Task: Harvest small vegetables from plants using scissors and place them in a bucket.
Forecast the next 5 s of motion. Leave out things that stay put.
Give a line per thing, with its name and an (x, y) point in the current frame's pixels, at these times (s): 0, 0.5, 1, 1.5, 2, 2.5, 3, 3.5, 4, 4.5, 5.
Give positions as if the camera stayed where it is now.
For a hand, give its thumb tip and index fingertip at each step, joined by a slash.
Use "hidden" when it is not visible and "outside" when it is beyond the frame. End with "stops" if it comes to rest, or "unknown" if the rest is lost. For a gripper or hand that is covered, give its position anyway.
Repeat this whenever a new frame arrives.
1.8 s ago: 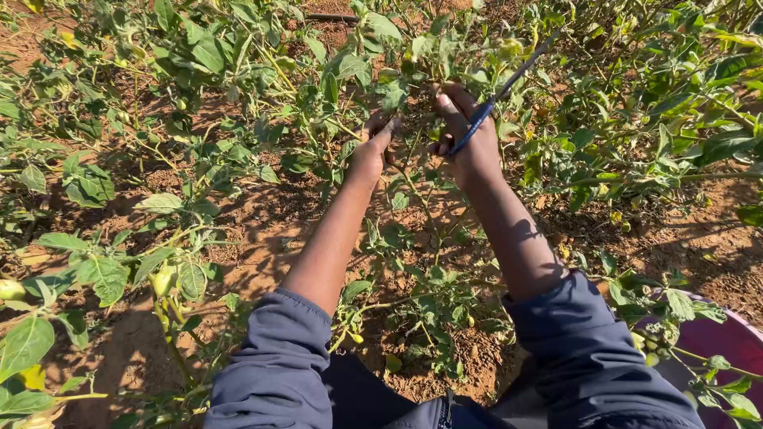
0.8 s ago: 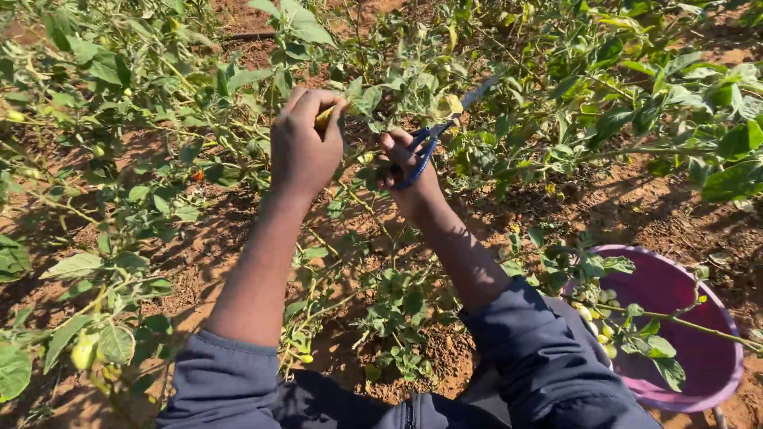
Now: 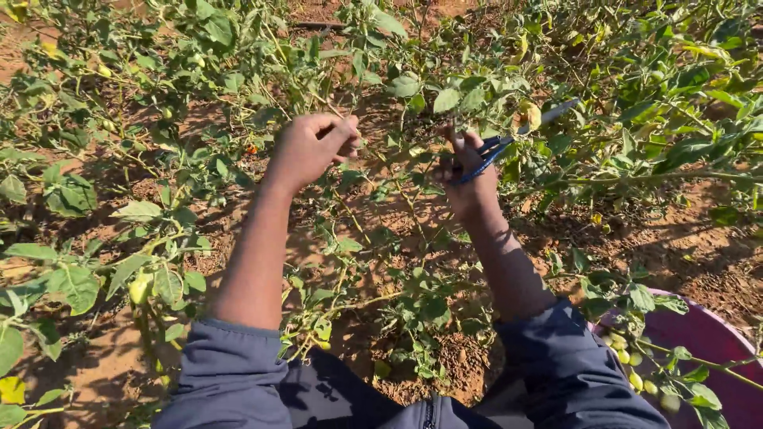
blue-handled scissors: (510, 138) (501, 117) (478, 145) (512, 140) (504, 152) (556, 157) (521, 160) (479, 134) (467, 91) (401, 82) (419, 63)
curled yellow leaf: (527, 117) (484, 126) (476, 77) hidden hidden hidden hidden hidden hidden hidden hidden
left hand: (354, 116)/(356, 131) (472, 144)/(476, 129) (435, 112)/(450, 101) (320, 135)/(313, 123) (322, 130)/(293, 91) (264, 152)/(256, 150) (343, 64)/(357, 46) (376, 72)/(385, 72) (375, 77)/(395, 74) (381, 88)/(392, 86) (383, 96)/(393, 76)
right hand: (459, 139)/(457, 134) (420, 152)/(421, 134) (437, 142)/(433, 128) (471, 130)/(463, 129) (460, 143)/(459, 144) (514, 143)/(514, 140) (485, 147)/(482, 140) (439, 140)/(441, 134) (419, 97)/(424, 84) (403, 97)/(410, 82) (396, 90)/(404, 101)

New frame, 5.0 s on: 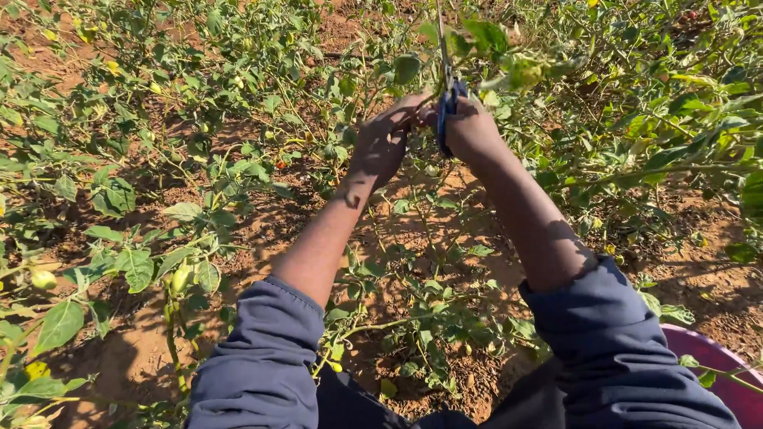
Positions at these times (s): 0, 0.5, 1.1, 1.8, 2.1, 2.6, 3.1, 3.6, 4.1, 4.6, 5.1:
blue-handled scissors: (448, 86) (491, 159) (476, 221) (473, 226) (502, 211) (497, 217) (510, 196) (513, 198) (510, 190) (526, 183) (592, 196)
left hand: (413, 114)/(423, 97) (305, 114)/(313, 109) (317, 126)/(323, 117) (449, 161)/(438, 150) (424, 158)/(431, 162) (426, 178)/(433, 170) (444, 196)/(462, 179) (467, 191)/(480, 180) (452, 184)/(460, 173) (464, 192)/(464, 170) (455, 176)/(451, 166)
right hand: (425, 109)/(432, 120) (469, 182)/(469, 180) (476, 243)/(475, 235) (479, 243)/(467, 232) (509, 231)/(498, 234) (491, 232)/(483, 234) (492, 208)/(499, 192) (497, 209)/(505, 204) (494, 208)/(496, 192) (500, 204)/(506, 194) (551, 184)/(552, 176)

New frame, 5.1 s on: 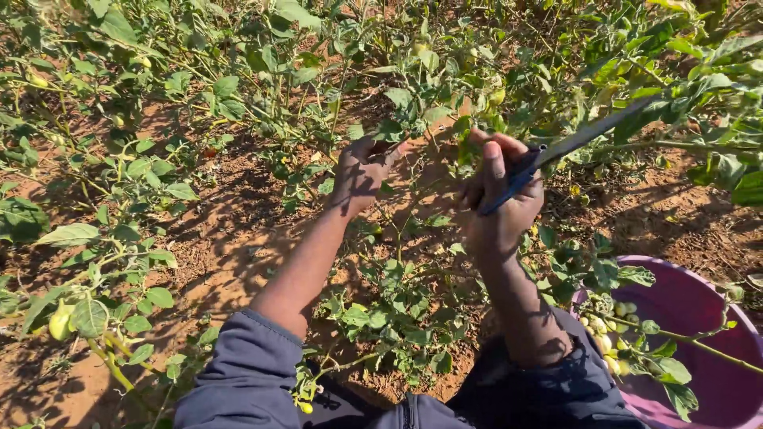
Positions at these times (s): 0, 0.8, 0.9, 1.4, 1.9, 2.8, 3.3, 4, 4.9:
blue-handled scissors: (542, 157) (519, 113) (506, 119) (493, 114) (539, 107) (446, 129) (452, 130) (446, 138) (478, 74)
left hand: (402, 147)/(397, 136) (439, 109)/(424, 51) (431, 107)/(442, 90) (428, 114)/(436, 103) (380, 75)/(387, 69) (349, 70)/(355, 62) (368, 82)/(377, 74) (376, 85)/(384, 77) (393, 97)/(405, 78)
right hand: (497, 150)/(499, 139) (456, 119)/(460, 105) (448, 120)/(452, 104) (449, 114)/(454, 105) (496, 98)/(492, 93) (446, 160)/(450, 148) (444, 171)/(471, 130) (452, 166)/(436, 161) (425, 99)/(441, 90)

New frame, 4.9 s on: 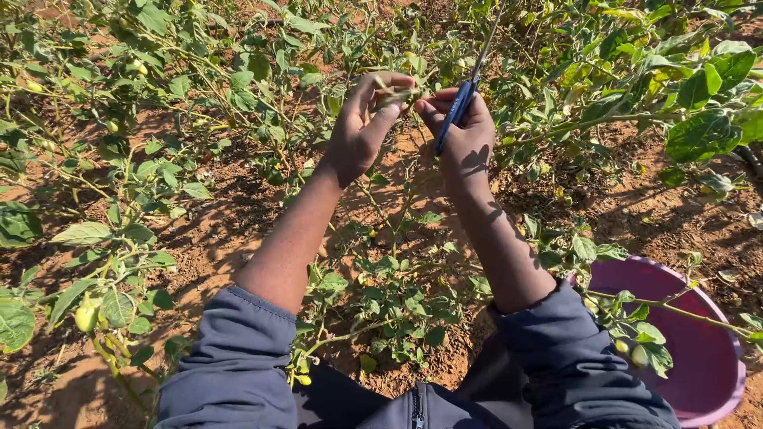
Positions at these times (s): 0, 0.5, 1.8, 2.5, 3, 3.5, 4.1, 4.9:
blue-handled scissors: (472, 81) (462, 73) (447, 203) (470, 177) (471, 179) (470, 168) (479, 189) (477, 227)
left hand: (395, 100)/(407, 83) (405, 101)/(408, 86) (426, 99)/(423, 94) (446, 119)/(449, 108) (446, 114)/(446, 105) (447, 121)/(450, 111) (413, 99)/(404, 99) (402, 168)/(404, 167)
right hand: (423, 104)/(438, 96) (434, 112)/(438, 92) (450, 213)/(430, 238) (488, 176)/(426, 211) (483, 177)/(432, 213) (485, 166)/(430, 203) (479, 202)/(450, 221) (472, 243)/(482, 252)

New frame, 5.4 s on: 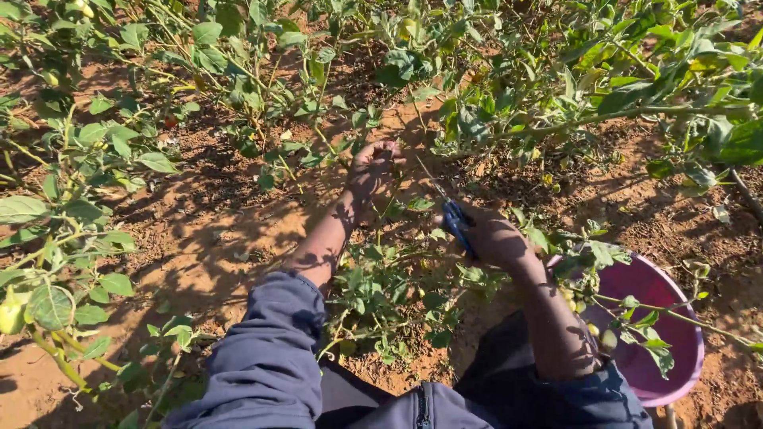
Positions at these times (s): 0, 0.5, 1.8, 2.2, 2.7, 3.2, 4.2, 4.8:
blue-handled scissors: (448, 203) (445, 190) (405, 205) (405, 194) (403, 190) (425, 199) (468, 180) (415, 215)
left hand: (392, 151)/(394, 139) (380, 139)/(390, 144) (392, 160)/(389, 164) (384, 154)/(388, 152) (385, 152)/(387, 151) (393, 157)/(398, 157) (307, 216)/(304, 224) (303, 206)/(307, 203)
right hand: (453, 219)/(447, 220) (447, 196)/(423, 224) (413, 209)/(376, 240) (412, 194)/(375, 222) (406, 189)/(385, 221) (431, 222)/(416, 235) (459, 194)/(434, 214) (405, 229)/(401, 234)

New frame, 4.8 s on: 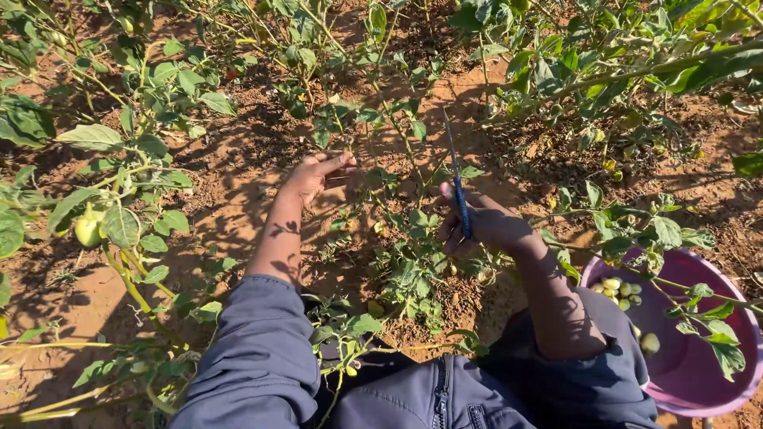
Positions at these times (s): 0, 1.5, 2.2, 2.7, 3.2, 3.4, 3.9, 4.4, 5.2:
blue-handled scissors: (457, 179) (414, 197) (413, 198) (414, 201) (424, 200) (428, 199) (421, 193) (415, 191) (408, 206)
left hand: (343, 164)/(347, 163) (367, 198)/(362, 191) (369, 199)/(364, 199) (374, 200)/(366, 202) (369, 196)/(368, 197) (368, 190)/(367, 192) (374, 193)/(371, 191) (376, 198)/(373, 197) (364, 197)/(366, 198)
right hand: (446, 190)/(439, 198) (432, 206)/(441, 217) (427, 203)/(430, 220) (421, 209)/(434, 218) (432, 210)/(453, 214) (441, 213)/(461, 218) (433, 201)/(436, 213) (417, 191)/(443, 210) (419, 216)/(432, 225)

